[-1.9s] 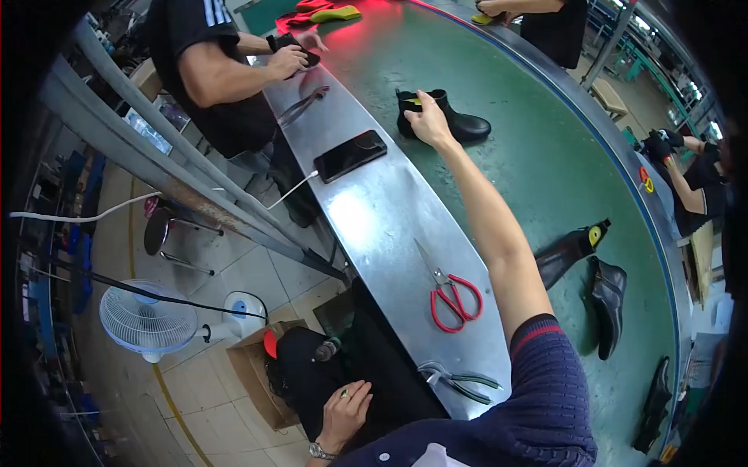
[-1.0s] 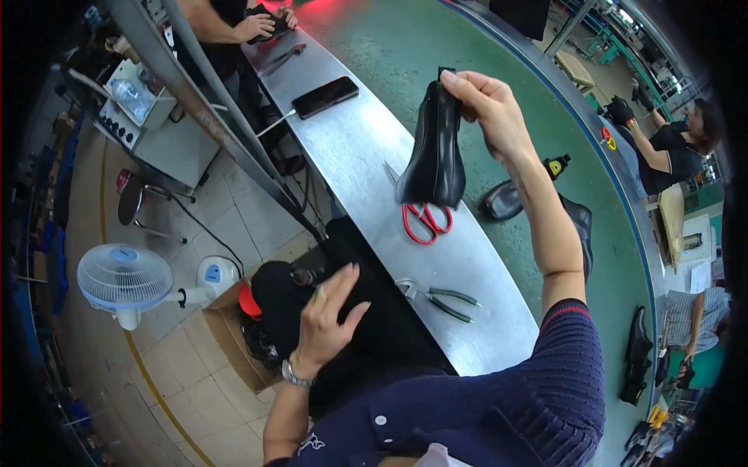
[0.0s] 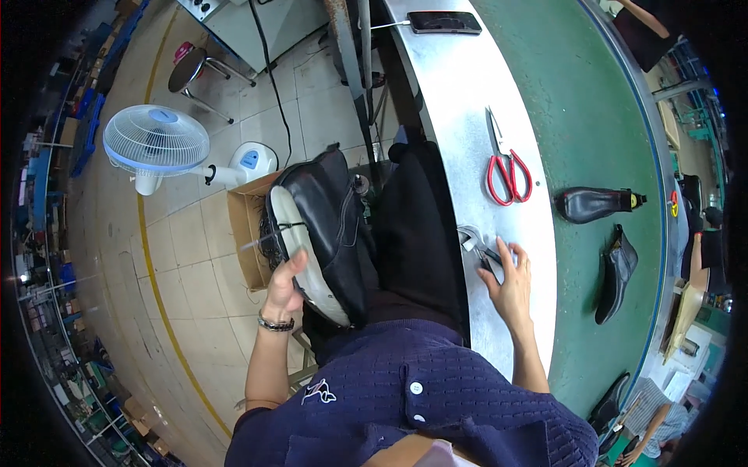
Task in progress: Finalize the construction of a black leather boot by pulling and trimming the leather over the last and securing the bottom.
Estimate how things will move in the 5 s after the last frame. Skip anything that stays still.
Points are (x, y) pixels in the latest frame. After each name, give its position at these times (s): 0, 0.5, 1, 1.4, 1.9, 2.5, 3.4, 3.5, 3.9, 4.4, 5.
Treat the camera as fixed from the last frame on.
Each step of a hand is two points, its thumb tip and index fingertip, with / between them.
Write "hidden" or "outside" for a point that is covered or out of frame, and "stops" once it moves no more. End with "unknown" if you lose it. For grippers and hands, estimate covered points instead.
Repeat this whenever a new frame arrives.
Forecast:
black leather boot on a last: (320, 237) (361, 238) (376, 238) (382, 238) (383, 241) (383, 236) (382, 236) (385, 242) (341, 252) (337, 248) (369, 237)
green-handled lasting pliers: (482, 252) (481, 254) (375, 201) (363, 192) (365, 198) (290, 152) (329, 182) (361, 161) (497, 189) (518, 231) (494, 256)
black zip tie: (280, 229) (342, 196) (347, 198) (365, 197) (363, 204) (361, 200) (357, 198) (362, 204) (333, 208) (330, 207) (349, 194)
left hand: (296, 252)/(316, 238) (350, 227)/(354, 209) (356, 197)/(339, 169) (348, 171)/(351, 158) (347, 176)/(349, 161) (343, 171)/(344, 156) (375, 226)/(325, 175) (378, 256)/(350, 214) (323, 255)/(332, 233) (323, 255)/(328, 234) (336, 248)/(336, 237)
right hand: (489, 269)/(502, 242) (480, 274)/(477, 246) (403, 226)/(400, 179) (388, 212)/(392, 177) (402, 227)/(397, 178) (386, 177)/(361, 109) (400, 207)/(368, 153) (420, 201)/(417, 143) (503, 217)/(521, 186) (511, 255)/(533, 230) (505, 180)/(520, 171)

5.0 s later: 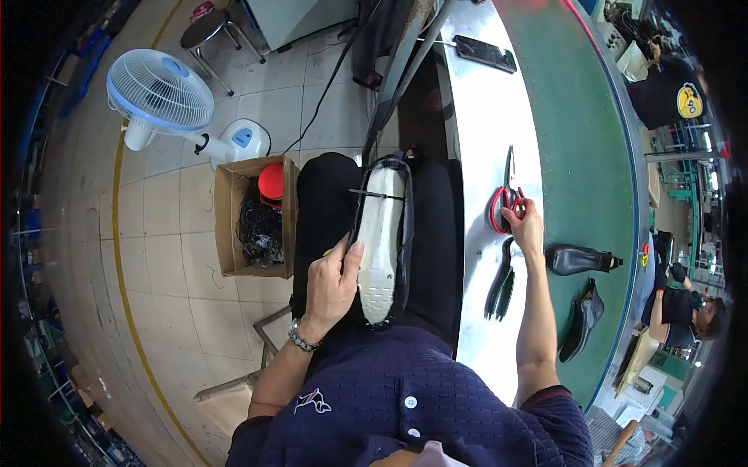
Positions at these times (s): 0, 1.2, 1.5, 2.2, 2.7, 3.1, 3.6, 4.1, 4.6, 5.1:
black leather boot on a last: (382, 241) (387, 241) (380, 241) (380, 241) (441, 201) (448, 182) (446, 172) (444, 170) (444, 182) (447, 179)
green-handled lasting pliers: (503, 280) (503, 280) (503, 280) (500, 278) (510, 265) (514, 251) (510, 198) (522, 193) (503, 194) (506, 190)
red-handled scissors: (508, 196) (460, 292) (489, 239) (502, 197) stops
left hand: (358, 246)/(353, 235) (377, 194)/(376, 182) (356, 182)/(352, 176) (242, 207)/(217, 194) (473, 213)/(475, 179) (475, 168)/(470, 160) (477, 135)/(460, 135) (455, 201)/(461, 131) (452, 206)/(469, 157) (458, 204)/(470, 165)
right hand: (506, 209)/(520, 203) (440, 296)/(445, 304) (472, 237)/(477, 248) (502, 247)/(517, 233) (502, 276)/(513, 264) (501, 261)/(496, 237) (484, 196)/(482, 172) (495, 201)/(488, 158) (485, 219)/(497, 178) (512, 223)/(505, 176)

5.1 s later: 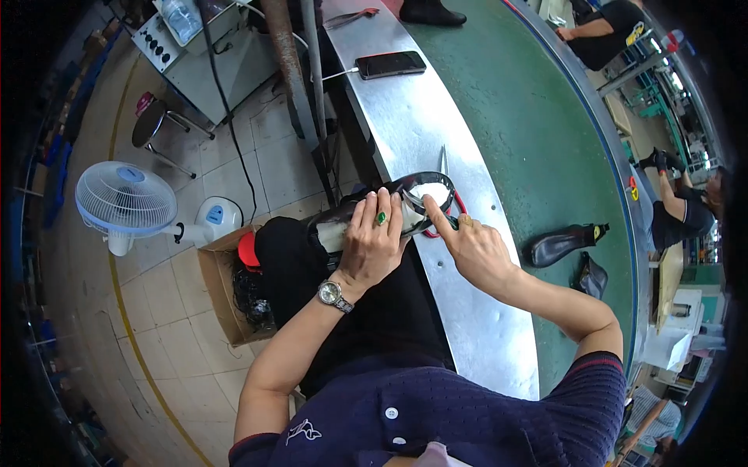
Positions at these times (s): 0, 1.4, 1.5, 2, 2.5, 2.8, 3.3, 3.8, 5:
green-handled lasting pliers: (430, 212) (426, 202) (428, 185) (425, 197) (415, 187) (406, 190) (394, 197) (372, 212) (345, 213)
left hand: (401, 235)/(395, 196) (398, 226)/(392, 191) (398, 226)/(391, 191) (399, 223)/(391, 190) (401, 223)/(394, 198) (400, 225)/(394, 197) (371, 226)/(368, 194) (376, 225)/(374, 206) (348, 237)/(338, 206)
right hand: (459, 235)/(432, 194) (437, 210)/(435, 165) (437, 207)/(438, 161) (439, 201)/(438, 159) (432, 211)/(427, 164) (430, 213)/(423, 163) (426, 216)/(416, 163) (412, 224)/(400, 172) (381, 227)/(376, 170)

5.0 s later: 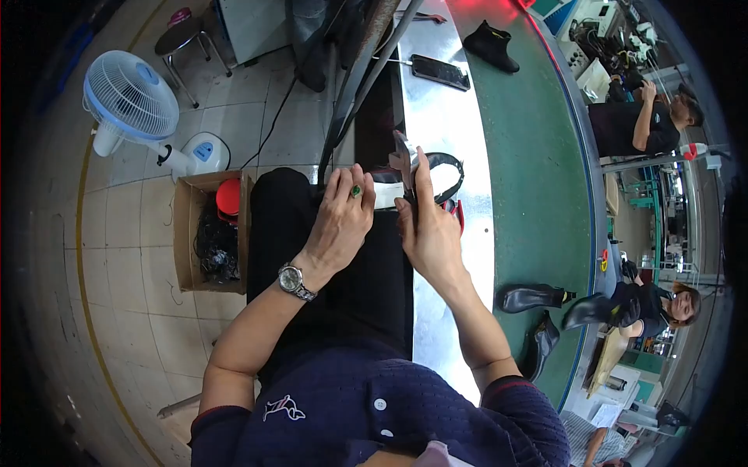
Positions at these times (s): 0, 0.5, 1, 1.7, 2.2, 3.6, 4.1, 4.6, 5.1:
black leather boot on a last: (392, 190) (401, 187) (388, 214) (325, 256) (331, 255) (330, 267) (335, 261) stops
green-handled lasting pliers: (408, 177) (380, 186) (435, 181) (342, 241) (323, 269) (328, 199) (338, 213) (324, 239) (328, 242)
left hand: (359, 210)/(364, 176) (358, 217)/(349, 159) (351, 226)/(351, 151) (303, 262)/(296, 249) (311, 274)/(300, 261) (329, 240)/(340, 213) (328, 241)/(339, 215) (331, 265)/(337, 230) (320, 261)/(329, 232)
right hand: (400, 210)/(418, 156) (388, 211)/(396, 158) (430, 207)/(439, 163) (363, 275)/(351, 228) (374, 292)/(328, 249) (353, 223)/(318, 178) (358, 231)/(327, 191) (353, 257)/(315, 220) (354, 262)/(320, 225)

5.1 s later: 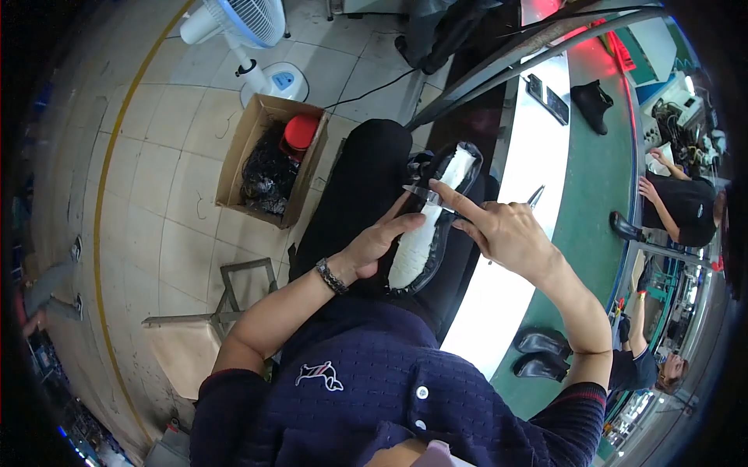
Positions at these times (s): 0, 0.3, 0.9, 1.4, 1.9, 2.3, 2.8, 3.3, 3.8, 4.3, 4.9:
green-handled lasting pliers: (441, 201) (435, 206) (423, 225) (456, 256) (434, 248) (413, 234) (415, 247) (410, 238) (420, 236) (422, 241) (501, 157)
left hand: (421, 216)/(423, 194) (424, 230)/(421, 198) (414, 252)/(423, 212) (392, 221)/(425, 221) (403, 231)/(406, 202) (416, 245)/(407, 197) (420, 268)/(411, 200) (417, 272)/(411, 196) (426, 275)/(416, 196) (424, 276)/(415, 201) (438, 233)/(425, 186)
right hand: (457, 228)/(441, 181) (451, 229)/(431, 182) (436, 251)/(424, 200) (476, 261)/(413, 253) (483, 245)/(430, 224) (443, 261)/(424, 211) (452, 259)/(407, 222) (454, 258)/(411, 221) (444, 256)/(422, 214) (454, 258)/(428, 220) (475, 195)/(479, 133)

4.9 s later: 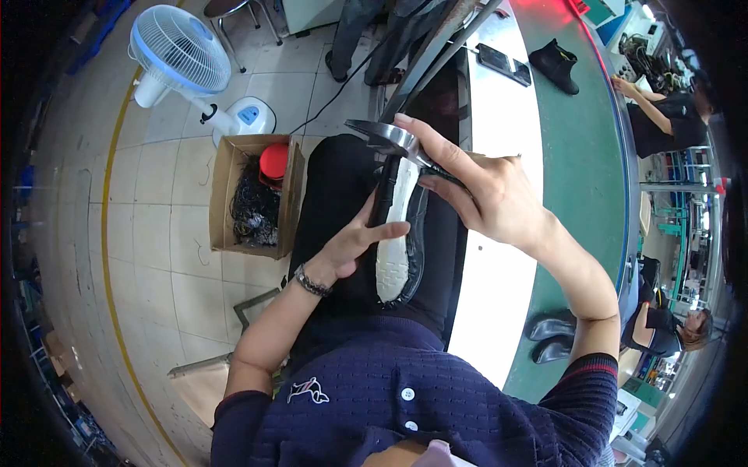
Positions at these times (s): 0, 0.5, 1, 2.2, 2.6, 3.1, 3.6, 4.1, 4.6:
black leather boot on a last: (397, 224) (402, 223) (407, 234) (395, 258) (410, 278) (453, 270) (489, 229) (490, 209) (502, 223)
green-handled lasting pliers: (411, 149) (501, 180) (459, 284) (429, 307) (488, 283) (497, 287) (506, 290) stops
left hand: (406, 235)/(392, 188) (415, 223)/(407, 186) (381, 288)/(390, 183) (388, 191)/(415, 211) (405, 185)/(425, 246) (450, 166)/(458, 275) (527, 321)/(482, 306) (466, 220)/(461, 190) (482, 225)/(471, 205)
right hand: (426, 189)/(403, 127) (500, 191)/(483, 178) (447, 284)/(433, 288) (414, 316)/(422, 328) (478, 291)/(486, 288) (480, 252)/(483, 228) (496, 216)/(503, 166) (537, 184)/(549, 141) (530, 206)/(556, 166)

